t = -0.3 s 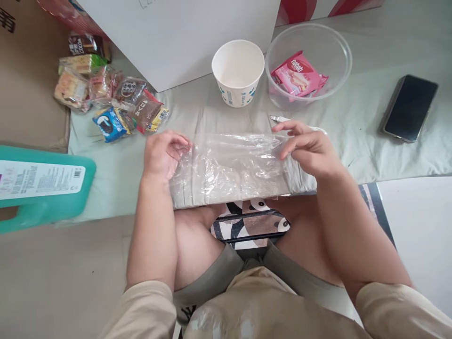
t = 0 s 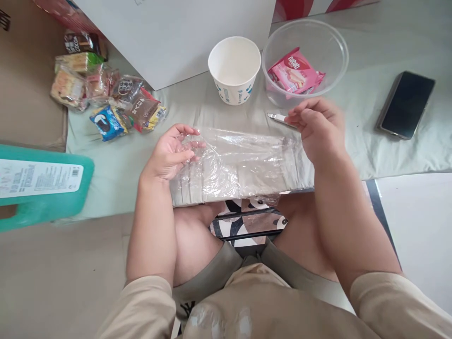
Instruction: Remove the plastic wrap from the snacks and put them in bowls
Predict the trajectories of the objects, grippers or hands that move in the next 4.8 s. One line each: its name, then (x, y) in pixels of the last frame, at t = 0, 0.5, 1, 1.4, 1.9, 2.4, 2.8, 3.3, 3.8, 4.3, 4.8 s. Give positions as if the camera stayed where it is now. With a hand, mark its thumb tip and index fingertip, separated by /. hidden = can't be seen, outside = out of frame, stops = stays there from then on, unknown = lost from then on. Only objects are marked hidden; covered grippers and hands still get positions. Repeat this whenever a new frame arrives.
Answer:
clear plastic wrap sheet: (240, 165) (237, 190) (237, 129) (234, 137) (230, 136) (241, 158) (237, 153) (229, 133) (233, 151) (231, 141) (240, 138)
left hand: (199, 155)/(190, 136) (200, 171)/(210, 130) (236, 138)/(233, 134) (236, 141)/(229, 137) (223, 146)/(220, 140) (211, 137)/(219, 153) (226, 150)/(208, 140) (221, 137)/(215, 136) (207, 135)/(204, 138) (210, 141)/(204, 132) (234, 135)/(236, 142)
right hand: (301, 109)/(295, 112) (249, 190)/(248, 189) (252, 130)/(255, 133) (250, 134)/(253, 134) (251, 145)/(243, 132) (256, 132)/(263, 140) (245, 145)/(250, 116) (242, 137)/(243, 136) (254, 137)/(252, 137) (247, 141)/(250, 137) (239, 139)/(243, 137)

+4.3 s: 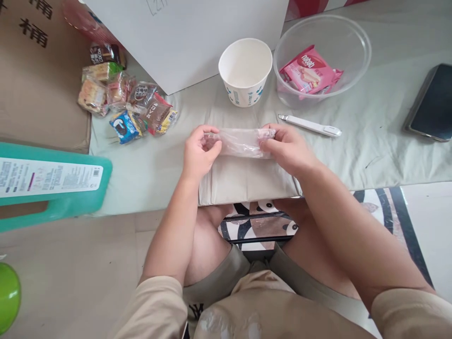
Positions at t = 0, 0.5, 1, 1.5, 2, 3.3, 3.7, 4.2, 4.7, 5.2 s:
clear plastic wrap sheet: (240, 143) (250, 141) (245, 147) (230, 73) hidden hidden hidden hidden hidden hidden
clear plastic wrap sheet: (160, 115) (160, 115) (160, 115) hidden hidden (203, 128) (243, 145) (228, 131) (233, 133) (236, 134)
yellow and brown snack packets: (160, 115) (160, 115) (160, 115) hidden hidden (205, 129) (244, 146) (229, 131) (230, 133) (235, 133)
white utility knife: (309, 125) (309, 125) (309, 125) (309, 125) (309, 125) (309, 125) (309, 125) (297, 125) (266, 131) (249, 129)
left hand: (219, 143)/(213, 135) (244, 138)/(246, 144) (249, 154)/(241, 145) (222, 90)/(216, 87) unknown
right hand: (256, 144)/(260, 139) (249, 142)/(253, 140) (247, 146)/(249, 129) (277, 119)/(278, 111) (292, 100)/(297, 94) (253, 131)/(258, 130) (249, 143)/(253, 129) (293, 137)/(296, 122) (261, 137)/(260, 132) (249, 142)/(252, 139)

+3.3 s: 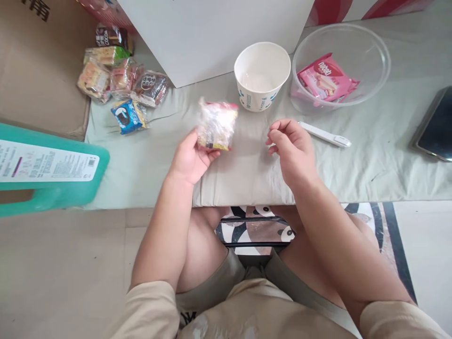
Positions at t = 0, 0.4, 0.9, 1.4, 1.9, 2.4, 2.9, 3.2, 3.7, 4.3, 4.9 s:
clear plastic wrap sheet: (216, 125) (255, 147) (237, 132) (241, 134) (246, 135) (240, 131) (233, 131) (243, 139) (244, 142) (239, 150) (242, 143)
yellow and brown snack packets: (218, 126) (255, 149) (239, 132) (238, 134) (245, 133) (236, 129) (231, 130) (243, 140) (255, 150) (251, 159) (246, 144)
white utility knife: (321, 135) (321, 135) (305, 132) (278, 135) (262, 131) (261, 143) (272, 140) (300, 132) (305, 131) stops
left hand: (206, 125)/(212, 129) (254, 145)/(248, 142) (240, 143)/(223, 118) (242, 137)/(229, 114) (251, 145)/(242, 127) (241, 136)/(232, 123) (228, 126)/(219, 124) (246, 146)/(231, 125) (229, 131)/(221, 133) (231, 131)/(218, 137) (197, 128)/(188, 137)
right hand: (267, 133)/(271, 133) (261, 145)/(266, 131) (303, 144)/(306, 129) (275, 140)/(273, 135) (261, 144)/(264, 141) (262, 149)/(257, 139) (274, 149)/(267, 143) (296, 137)/(295, 127) (278, 154)/(268, 135) (270, 160)/(256, 140) (299, 147)/(289, 150)

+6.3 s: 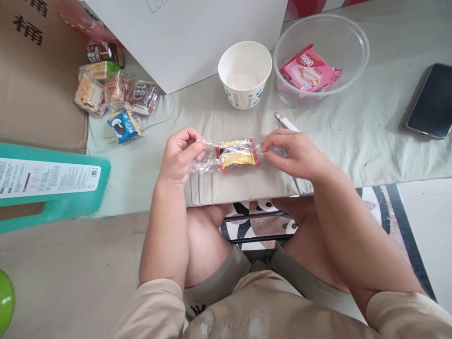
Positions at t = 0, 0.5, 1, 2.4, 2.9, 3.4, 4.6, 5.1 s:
clear plastic wrap sheet: (230, 154) (225, 146) (231, 153) (237, 154) (240, 155) (253, 162) (244, 165) (275, 165)
yellow and brown snack packets: (237, 154) (236, 154) (236, 155) (238, 156) (247, 153) stops
left hand: (207, 145)/(196, 147) (198, 122)/(193, 122) (202, 133)/(200, 130) (219, 165)/(217, 157) (216, 179)/(201, 183) (209, 209)/(201, 214) (196, 153)/(192, 154) (262, 161)/(265, 154)
right hand: (268, 156)/(264, 157) (259, 149)/(258, 147) (248, 144)/(271, 160) (259, 166)/(253, 150) (293, 162)/(286, 162) (298, 193)/(295, 202) (269, 207)/(268, 213) (257, 213)/(250, 209)

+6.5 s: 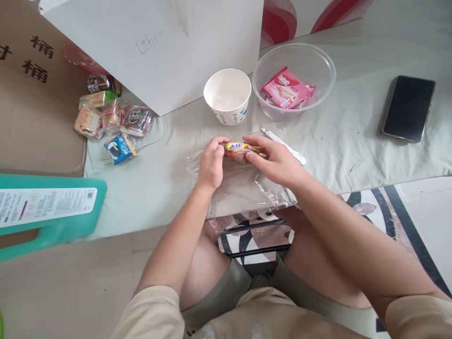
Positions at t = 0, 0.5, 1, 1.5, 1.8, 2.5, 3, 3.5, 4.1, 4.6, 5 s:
clear plastic wrap sheet: (242, 184) (242, 184) (241, 185) (245, 188) (245, 188) (250, 168) (242, 171) (255, 182) (269, 171) (264, 175) (259, 180)
yellow and brown snack packets: (239, 151) (239, 161) (224, 155) (235, 147) (249, 153) (306, 60) (287, 88) stops
left hand: (220, 144)/(228, 145) (246, 179)/(237, 149) (228, 155)/(223, 146) (225, 145)/(224, 137) (248, 152)/(244, 145) (252, 160)/(248, 144) (223, 138)/(225, 132) (234, 228)/(239, 195) (213, 179)/(222, 185) (224, 184)/(225, 195) (209, 167)/(217, 182)
right hand: (246, 156)/(238, 142) (241, 172)/(239, 147) (259, 185)/(243, 150) (256, 179)/(260, 131) (248, 175)/(246, 138) (295, 76)/(310, 57) (288, 206)/(259, 199) (293, 175)/(286, 181) (324, 145)/(310, 156) (310, 158)/(302, 169) (305, 160)/(297, 165)

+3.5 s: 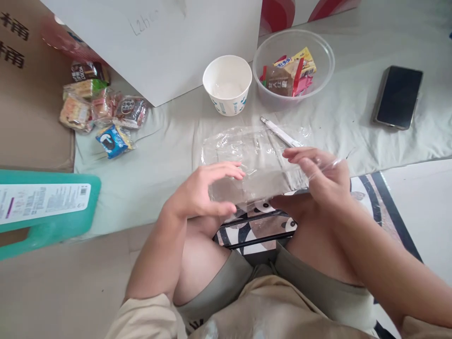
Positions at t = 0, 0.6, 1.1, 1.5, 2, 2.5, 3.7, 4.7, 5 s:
clear plastic wrap sheet: (258, 169) (272, 158) (266, 162) (260, 168) (256, 171) (256, 173) (254, 166) (257, 154) (257, 156)
left hand: (241, 213)/(243, 181) (215, 168)/(225, 174) (226, 173)/(227, 184) (210, 156)/(218, 172) (220, 153)/(220, 155) (204, 146)/(202, 145) (218, 156)/(211, 162) (212, 144)/(208, 139) (212, 146)/(206, 135)
right hand: (296, 160)/(288, 167) (325, 130)/(310, 142) (310, 145)/(302, 156) (305, 148)/(296, 154) (300, 150)/(295, 159) (298, 151)/(296, 163) (299, 155)/(295, 161) (301, 151)/(301, 164) (301, 150)/(302, 164)

